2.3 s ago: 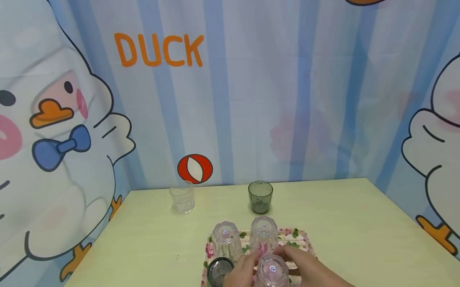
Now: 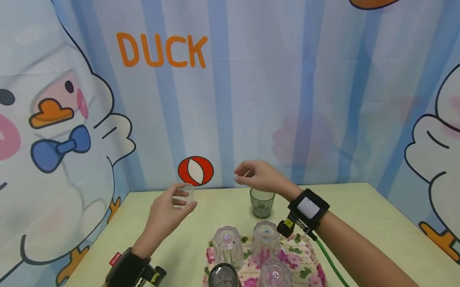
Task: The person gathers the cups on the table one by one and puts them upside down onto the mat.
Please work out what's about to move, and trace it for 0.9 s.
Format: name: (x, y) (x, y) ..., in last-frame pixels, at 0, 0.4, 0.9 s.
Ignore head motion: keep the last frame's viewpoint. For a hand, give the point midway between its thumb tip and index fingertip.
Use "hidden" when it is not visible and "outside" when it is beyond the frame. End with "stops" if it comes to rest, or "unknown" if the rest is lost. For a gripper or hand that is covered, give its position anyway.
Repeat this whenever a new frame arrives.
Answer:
left hand: (194, 190) (183, 185) (179, 184)
right hand: (235, 175) (222, 164) (215, 163)

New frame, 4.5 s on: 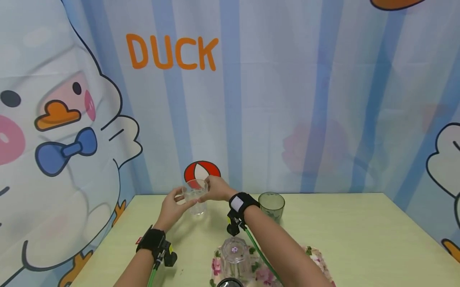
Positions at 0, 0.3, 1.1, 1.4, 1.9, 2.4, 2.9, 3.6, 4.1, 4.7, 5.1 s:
clear faceted cup: (196, 197) (197, 194) (204, 187) (209, 185) (218, 186) (224, 187) (230, 190) (240, 198) (246, 205) (254, 217) (257, 223)
left hand: (193, 189) (193, 185) (200, 178) (205, 176) (212, 177) (219, 179) (224, 182) (231, 189) (237, 194) (244, 205) (247, 210)
right hand: (204, 191) (203, 185) (211, 178) (216, 178) (224, 177) (231, 178) (237, 180) (246, 187) (252, 193) (260, 204) (262, 207)

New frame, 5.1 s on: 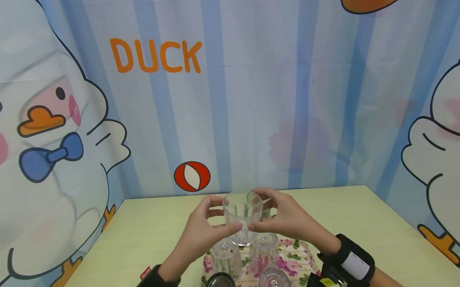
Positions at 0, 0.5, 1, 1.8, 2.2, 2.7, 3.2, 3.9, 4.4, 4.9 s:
clear faceted cup: (243, 218) (242, 216) (241, 207) (239, 207) (237, 207) (237, 209) (237, 210) (240, 213) (239, 216) (239, 219)
left hand: (234, 206) (233, 204) (233, 202) (233, 208) (231, 207) (228, 206) (227, 205) stops
right hand: (248, 202) (248, 203) (250, 197) (249, 196) (250, 197) (250, 201) (250, 206) (249, 213) (246, 216) (245, 219)

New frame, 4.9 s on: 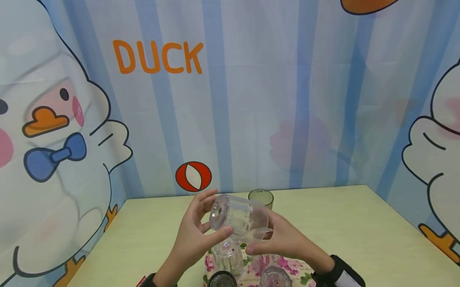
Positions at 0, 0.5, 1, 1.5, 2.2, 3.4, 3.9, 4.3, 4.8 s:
clear faceted cup: (240, 218) (240, 219) (240, 218) (239, 213) (241, 210) (244, 209) (244, 210) (247, 212) (254, 209)
left hand: (225, 203) (226, 203) (228, 202) (231, 202) (231, 199) (232, 204) (233, 205) (236, 206) (243, 203)
right hand: (246, 218) (244, 221) (248, 211) (245, 211) (243, 208) (246, 206) (247, 204) (250, 204) (258, 202)

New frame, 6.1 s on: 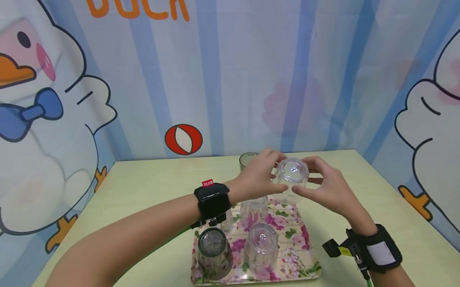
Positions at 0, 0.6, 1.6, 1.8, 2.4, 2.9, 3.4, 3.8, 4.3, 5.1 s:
clear faceted cup: (290, 179) (289, 194) (286, 200) (287, 200) (286, 202) (286, 204) stops
left hand: (282, 170) (284, 184) (279, 191) (278, 191) (277, 194) (278, 195) (278, 196) (278, 196) (278, 196) (277, 178)
right hand: (290, 172) (289, 186) (284, 192) (284, 192) (283, 195) (283, 197) (283, 198) (283, 197) (283, 198) (283, 182)

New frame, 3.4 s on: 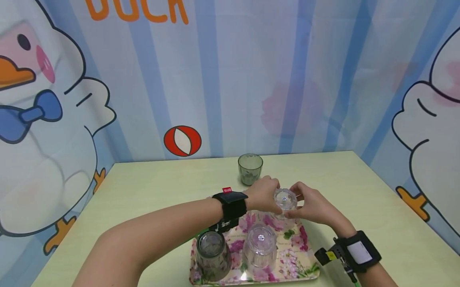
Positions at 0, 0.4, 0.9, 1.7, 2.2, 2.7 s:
left hand: (276, 197) (276, 197) (276, 197) (275, 179) (248, 156) (238, 155)
right hand: (282, 199) (281, 198) (281, 199) (281, 183) (277, 160) (269, 153)

